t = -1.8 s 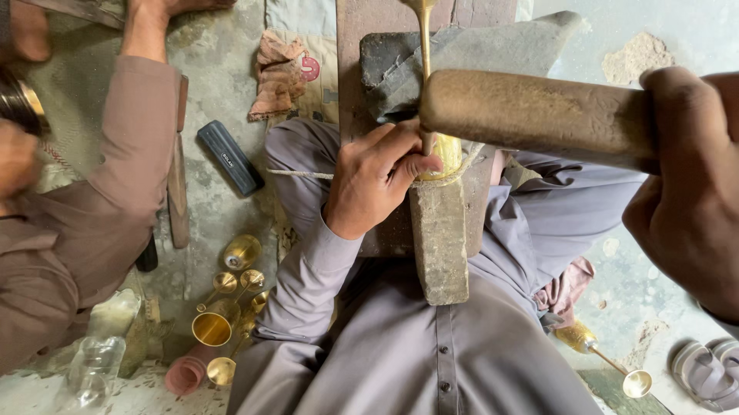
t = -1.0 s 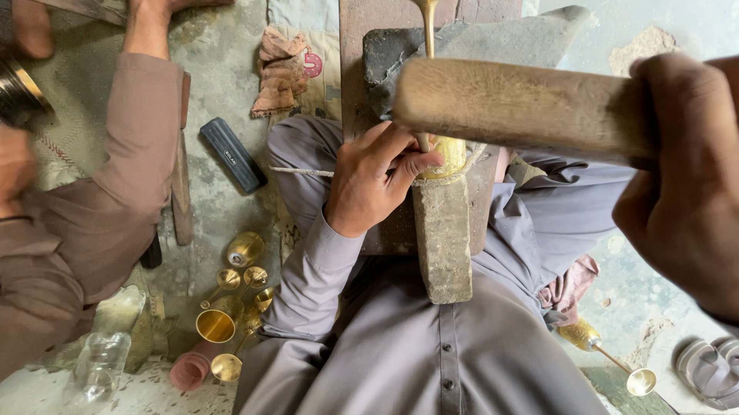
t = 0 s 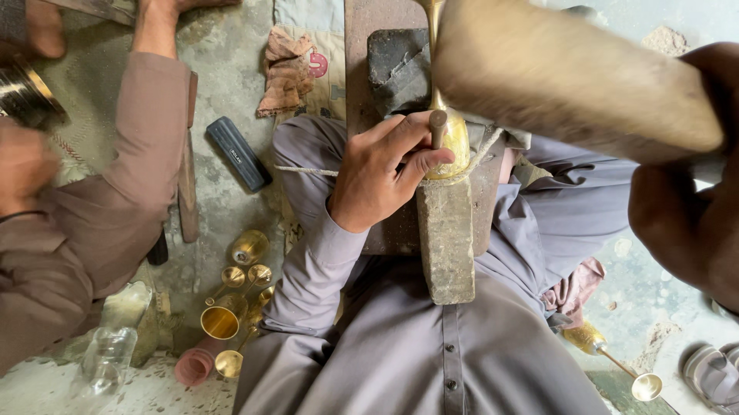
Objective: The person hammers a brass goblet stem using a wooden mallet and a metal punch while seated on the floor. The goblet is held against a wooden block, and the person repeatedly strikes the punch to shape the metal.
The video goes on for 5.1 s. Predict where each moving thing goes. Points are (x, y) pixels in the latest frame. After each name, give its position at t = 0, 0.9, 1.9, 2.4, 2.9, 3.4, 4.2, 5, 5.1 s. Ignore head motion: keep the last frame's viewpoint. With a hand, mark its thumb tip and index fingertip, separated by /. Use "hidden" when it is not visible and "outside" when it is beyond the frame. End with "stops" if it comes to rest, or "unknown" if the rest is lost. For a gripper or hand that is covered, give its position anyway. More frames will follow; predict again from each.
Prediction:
wooden mallet bar: (624, 98) (586, 104) (539, 12) (531, 40) outside outside outside outside outside
metal punch: (438, 131) (388, 119) (401, 119) (395, 118) (398, 116) (394, 120) (391, 122) (396, 124) (395, 127)
left hand: (451, 155)/(443, 123) (411, 134)/(398, 125) (416, 142)/(387, 114) (414, 138)/(378, 106) (416, 139)/(386, 109) (414, 141)/(381, 112) (412, 144)/(377, 117) stops
right hand: (659, 153)/(661, 81) (639, 133)/(640, 75) (640, 48)/outside (651, 52)/(554, 17) outside outside outside outside outside

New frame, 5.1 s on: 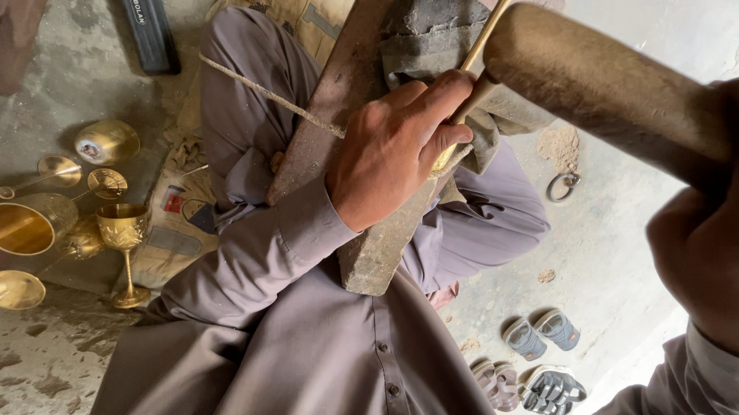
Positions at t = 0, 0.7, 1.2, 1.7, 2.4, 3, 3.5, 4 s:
wooden mallet bar: (652, 113) (655, 103) (654, 110) (692, 74) (657, 97) (643, 124) (687, 71) (666, 92)
metal punch: (470, 100) (468, 95) (466, 100) (466, 98) (466, 101) (465, 115) (461, 106) (462, 106)
left hand: (472, 128)/(463, 83) (470, 126)/(462, 79) (468, 133)/(456, 90) (470, 129)/(461, 88) (468, 136)/(460, 91) (465, 141)/(461, 95) (466, 134)/(457, 98) (465, 138)/(454, 96)
right hand: (706, 206)/(703, 224) (709, 195)/(712, 198) (715, 194)/(715, 168) (713, 219)/(705, 237) (698, 210)/(693, 232) (686, 205)/(683, 225) (681, 206)/(683, 224) (674, 204)/(680, 220)

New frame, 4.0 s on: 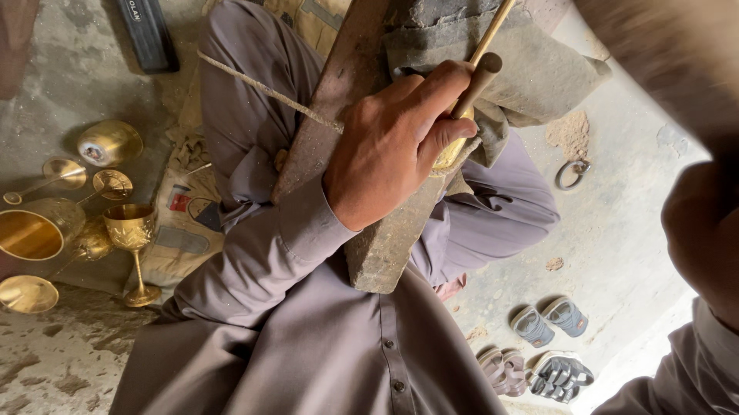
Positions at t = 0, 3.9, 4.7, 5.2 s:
wooden mallet bar: (693, 69) (658, 104) (666, 164) (670, 193)
metal punch: (472, 90) (473, 106) (478, 103) (327, 100)
left hand: (475, 125)/(464, 79) (492, 130)/(474, 93) (496, 133)/(478, 95) (362, 126)/(338, 107)
right hand: (697, 191)/(703, 208) (635, 225)/(669, 222) unknown

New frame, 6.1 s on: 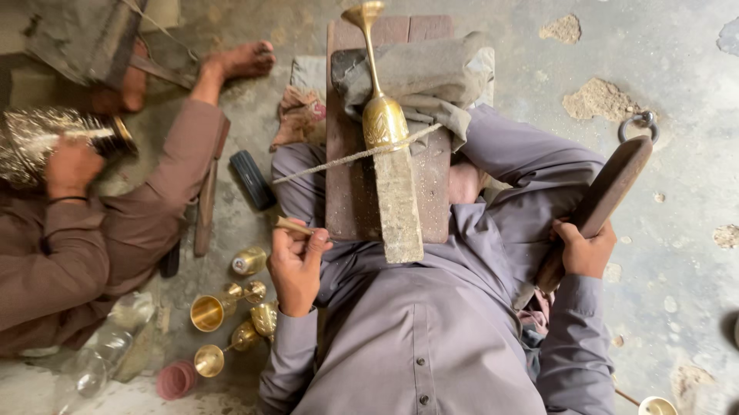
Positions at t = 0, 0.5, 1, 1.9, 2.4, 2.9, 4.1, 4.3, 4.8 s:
wooden mallet bar: (597, 207) (587, 211) (475, 243) (475, 243) (462, 236) (548, 126) (490, 103) (511, 131) (555, 130)
metal punch: (300, 229) (303, 229) (295, 227) (298, 204) (385, 122) (399, 131) (395, 127) (391, 117) (412, 116)
left hand: (320, 230)/(304, 225) (326, 235)/(300, 216) (319, 226)/(289, 213) (324, 203)/(293, 190) (397, 136)/(385, 101) (409, 137)/(400, 112) (405, 136)/(392, 132) (406, 125)/(398, 112) (418, 135)/(414, 98)
right hand: (562, 220)/(572, 213) (544, 225)/(569, 219) (503, 263)/(510, 244) (533, 222)/(532, 192) (450, 257)/(474, 244) (518, 175)/(562, 126) (508, 127)/(518, 102) (520, 152)/(530, 132) (509, 176)/(527, 145)

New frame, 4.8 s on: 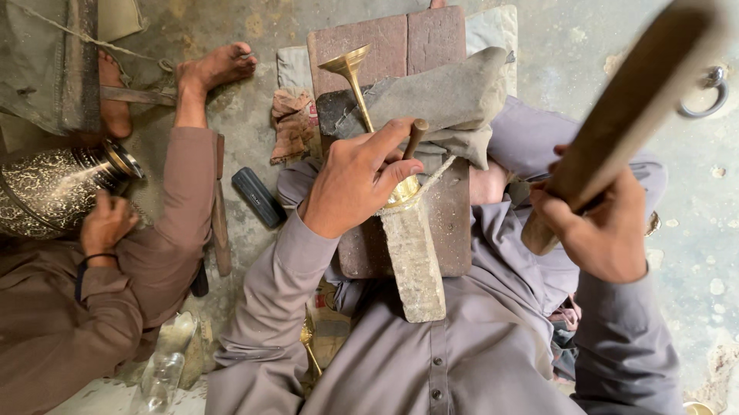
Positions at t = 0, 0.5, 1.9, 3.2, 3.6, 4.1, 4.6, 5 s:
wooden mallet bar: (600, 144) (530, 131) (578, 122) (530, 109) (575, 89) (513, 104) (516, 97) (503, 99)
left hand: (422, 166)/(413, 121) (425, 169)/(415, 132) (426, 166)/(411, 129) (418, 169)/(394, 143) (420, 163)/(401, 132) (419, 164)/(400, 135) (419, 165)/(396, 143) (417, 162)/(397, 135)
right hand: (539, 196)/(562, 152) (566, 146)/(557, 107) (624, 155)/(615, 117) (571, 125)/(564, 89) (573, 125)/(590, 84) (534, 119)/(533, 83) (527, 120)/(517, 60) (525, 120)/(510, 68)

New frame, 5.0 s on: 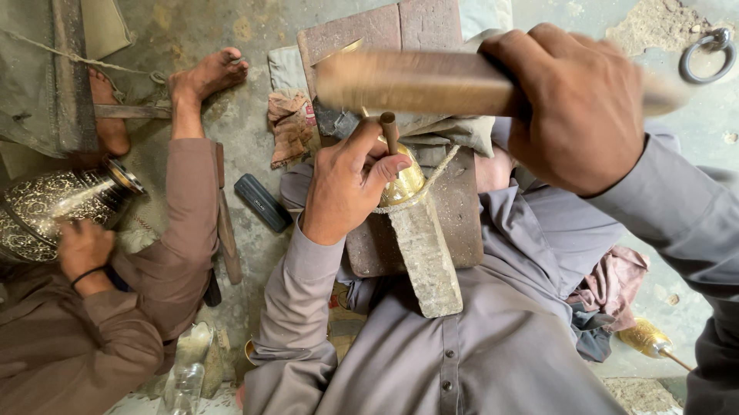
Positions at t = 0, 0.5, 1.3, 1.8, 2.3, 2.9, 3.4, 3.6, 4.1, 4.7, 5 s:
wooden mallet bar: (491, 84) (498, 77) (477, 95) (486, 94) (485, 82) (481, 96) (487, 82) (486, 91) (490, 93) (487, 90) (493, 83)
left hand: (412, 157)/(389, 131) (412, 163)/(389, 139) (410, 160)/(390, 129) (409, 161)/(385, 152) (409, 156)/(386, 139) (408, 161)/(386, 144) stops
right hand: (517, 104)/(496, 52) (511, 100)/(488, 56) (511, 93)/(504, 62) (506, 90)/(517, 55) (521, 101)/(497, 46) (514, 93)/(515, 62) (524, 99)/(503, 48) (521, 94)/(514, 57) (527, 89)/(515, 49) (534, 91)/(511, 59) (526, 99)/(507, 50)

